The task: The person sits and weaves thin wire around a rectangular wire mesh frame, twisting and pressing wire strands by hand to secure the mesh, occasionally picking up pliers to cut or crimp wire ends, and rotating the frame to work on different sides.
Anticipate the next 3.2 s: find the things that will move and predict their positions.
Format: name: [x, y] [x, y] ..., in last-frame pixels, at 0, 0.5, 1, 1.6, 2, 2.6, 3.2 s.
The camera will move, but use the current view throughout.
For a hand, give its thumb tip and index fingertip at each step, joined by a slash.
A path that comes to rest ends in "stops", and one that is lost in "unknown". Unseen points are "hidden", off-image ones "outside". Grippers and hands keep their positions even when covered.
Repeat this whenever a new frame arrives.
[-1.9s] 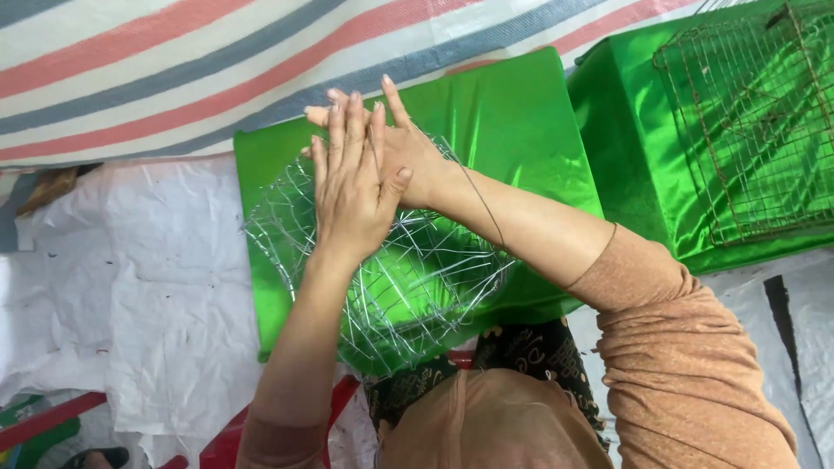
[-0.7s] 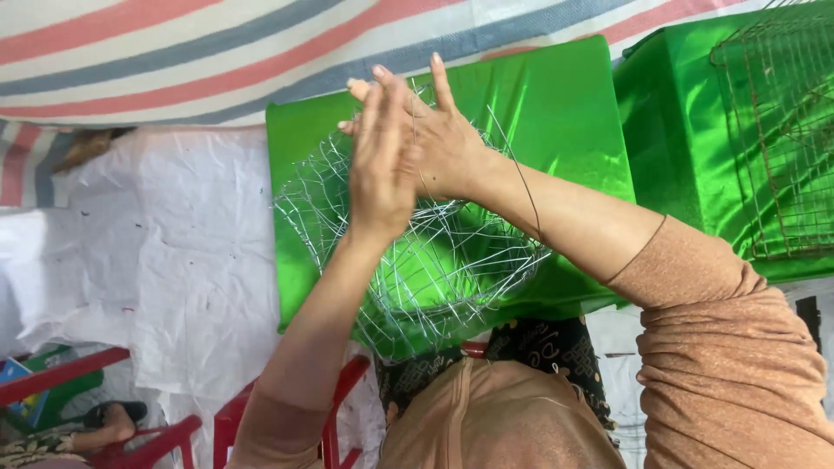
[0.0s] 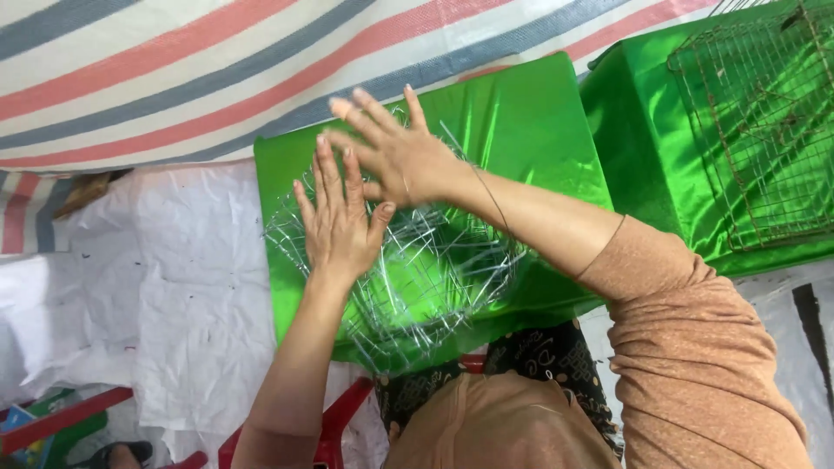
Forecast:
silver wire mesh frame: [395, 241] [391, 224] [390, 218] [393, 222] [389, 229] [389, 229] [389, 221]
left hand: [390, 206]/[348, 151] [401, 192]/[375, 140] [405, 184]/[384, 136] [354, 170]/[366, 149] [364, 262]/[360, 256] [423, 303]/[412, 272] [448, 337]/[389, 271]
right hand: [353, 195]/[324, 131] [479, 198]/[465, 147] [469, 214]/[453, 160] [525, 189]/[512, 145] [519, 198]/[507, 186] [530, 220]/[521, 215] [507, 274]/[498, 248]

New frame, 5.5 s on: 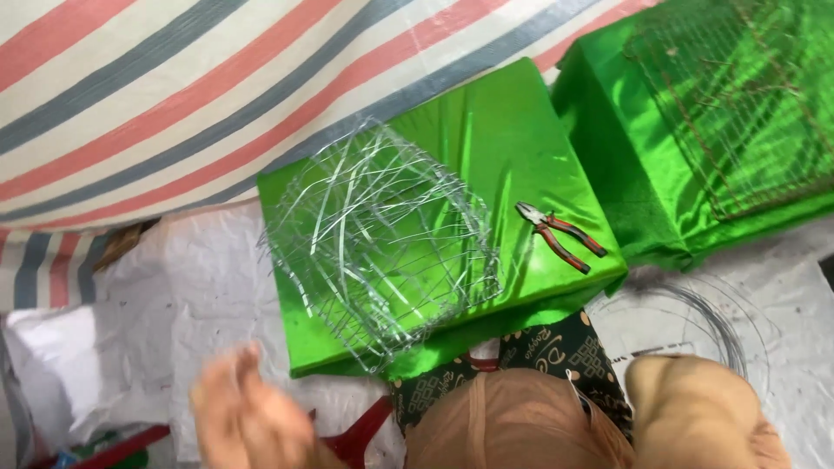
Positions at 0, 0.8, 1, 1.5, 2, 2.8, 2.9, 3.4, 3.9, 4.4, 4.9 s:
silver wire mesh frame: [380, 244] [385, 240] [384, 234] [394, 203] [388, 208] [375, 211] [373, 209] [377, 206] [381, 205] [319, 196] [381, 192]
left hand: [238, 345]/[233, 375] [314, 255]/[315, 246] [309, 232]/[314, 219] [307, 295]/[299, 281] [333, 274]/[316, 248] [314, 259]/[285, 244] [301, 251]/[285, 239] [294, 229]/[267, 230] [291, 223]/[281, 214] [367, 220]/[375, 226] [447, 264]/[453, 270]
right hand: outside [515, 287]/[507, 264] [504, 282]/[497, 266] [515, 138]/[500, 161] [501, 113]/[485, 120] [489, 163]/[473, 135] [488, 164]/[471, 135] [488, 162]/[470, 135] [498, 144]/[485, 126] [460, 135]/[457, 115] [468, 289]/[463, 276]

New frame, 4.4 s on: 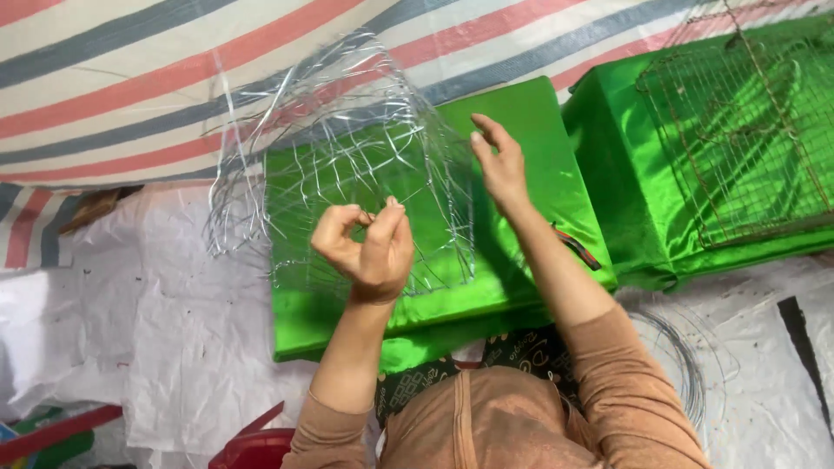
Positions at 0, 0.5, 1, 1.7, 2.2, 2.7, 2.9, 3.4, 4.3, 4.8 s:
silver wire mesh frame: [345, 169] [386, 181] [399, 185] [395, 190] [389, 188] [385, 191] [384, 192] [387, 194] [387, 191] [380, 195]
left hand: [385, 200]/[396, 205] [446, 258]/[452, 264] [449, 271]/[458, 264] [430, 273]/[407, 270] [402, 269]/[405, 267] [399, 272]/[397, 259] [394, 277]/[393, 263] [396, 277]/[398, 286] [412, 272]/[409, 277] [397, 272]/[405, 276]
right hand: [474, 137]/[473, 117] [462, 286]/[458, 273] [443, 273]/[434, 276] stops

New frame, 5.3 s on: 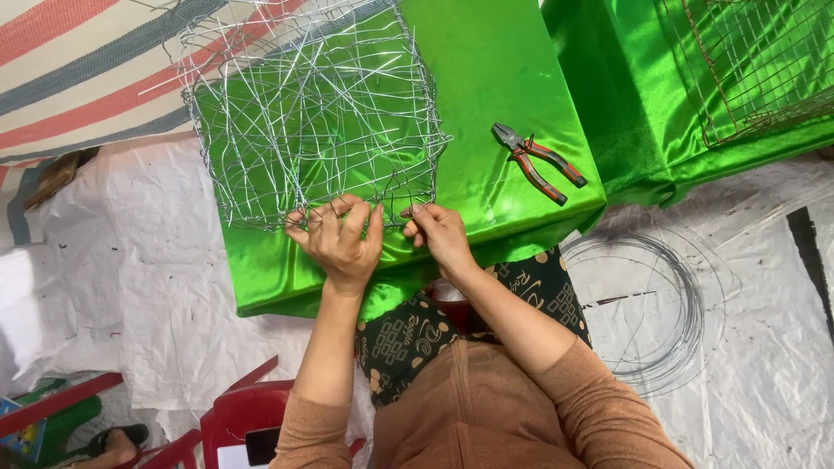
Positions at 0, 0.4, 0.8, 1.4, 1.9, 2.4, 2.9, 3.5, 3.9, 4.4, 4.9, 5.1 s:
silver wire mesh frame: [314, 115] [315, 115] [314, 120] [316, 115] [314, 109] [313, 111] [317, 113] [307, 105] [312, 100] [311, 96] stops
red-handled pliers: [536, 160] [536, 160] [536, 160] [536, 160] [536, 160] [536, 160] [533, 156] [522, 226] [463, 206] [446, 187] [440, 184] [431, 176]
left hand: [372, 206]/[367, 206] [372, 208]/[359, 204] [360, 207]/[347, 204] [375, 194]/[356, 195] [376, 196]/[354, 193] [377, 198]/[354, 193] [378, 199]/[359, 195] [378, 195]/[363, 191] [382, 195]/[376, 190] [392, 193]/[379, 187] [389, 191]/[380, 185] [385, 192]/[382, 185]
right hand: [413, 206]/[404, 216] [414, 207]/[406, 218] [412, 207]/[406, 218] [415, 207]/[407, 218] [415, 208]/[405, 216] [447, 211]/[440, 197] [541, 188]/[552, 178] [504, 266]/[493, 246] [461, 245]/[465, 217] [447, 227]/[463, 208] [447, 232]/[467, 225] [438, 219]/[465, 222]

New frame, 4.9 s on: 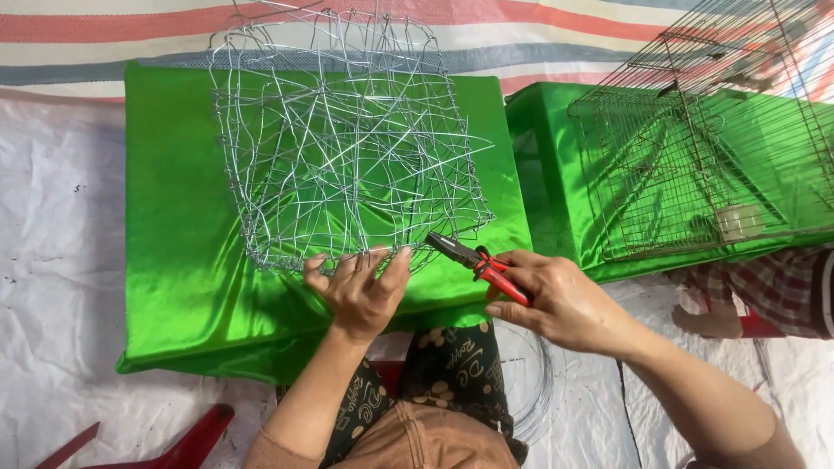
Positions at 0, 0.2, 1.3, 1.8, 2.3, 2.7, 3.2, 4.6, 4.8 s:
silver wire mesh frame: [347, 143] [347, 141] [348, 140] [347, 144] [348, 142] [346, 143] [345, 147] [352, 160] [357, 165]
red-handled pliers: [481, 266] [483, 259] [469, 265] [472, 265] [474, 272] [469, 273] [468, 283] [466, 292] [478, 307]
left hand: [397, 254]/[407, 250] [392, 254]/[408, 251] [393, 246]/[407, 242] [400, 248]/[412, 243] [394, 250]/[413, 248] [394, 250]/[410, 247] [392, 254]/[410, 250] [396, 253]/[399, 246] [389, 277]/[391, 254]
right hand: [489, 313]/[502, 308] [496, 302]/[508, 307] [481, 301]/[462, 292] [482, 314]/[466, 311] [485, 314]/[469, 330] [476, 303]/[465, 328] [471, 328]/[472, 334] [462, 346]/[469, 341] [486, 359]/[482, 352]

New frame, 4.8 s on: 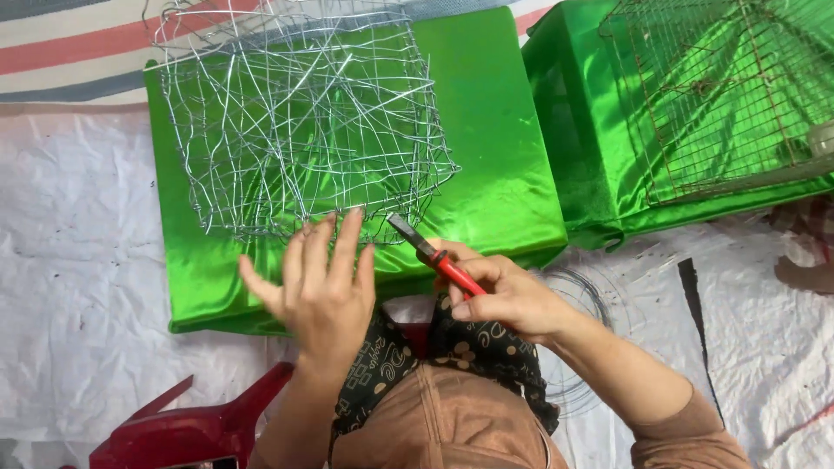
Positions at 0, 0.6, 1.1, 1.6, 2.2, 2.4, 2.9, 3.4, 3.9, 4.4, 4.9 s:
silver wire mesh frame: [306, 120] [320, 103] [316, 104] [323, 104] [328, 103] [329, 101] [329, 106] [309, 115] [303, 113] [316, 111] [317, 108]
red-handled pliers: [438, 259] [498, 224] [475, 190] [496, 193] stops
left hand: [362, 236]/[353, 210] [405, 203]/[341, 176] [377, 191]/[372, 179] [385, 192]/[374, 174] [382, 190]/[368, 181] [388, 190]/[368, 180] [394, 193]/[362, 186] [386, 180]/[366, 183] [396, 190]/[363, 180] [395, 191]/[369, 176] [421, 196]/[373, 186]
right hand: [456, 315]/[454, 308] [486, 260]/[497, 257] [473, 219]/[488, 216] [455, 212]/[456, 200] [414, 168]/[417, 182] [421, 166]/[423, 183] [426, 164]/[426, 186] [379, 233]/[381, 193] [365, 257]/[364, 222] [401, 236]/[409, 209] [387, 222]/[391, 205]

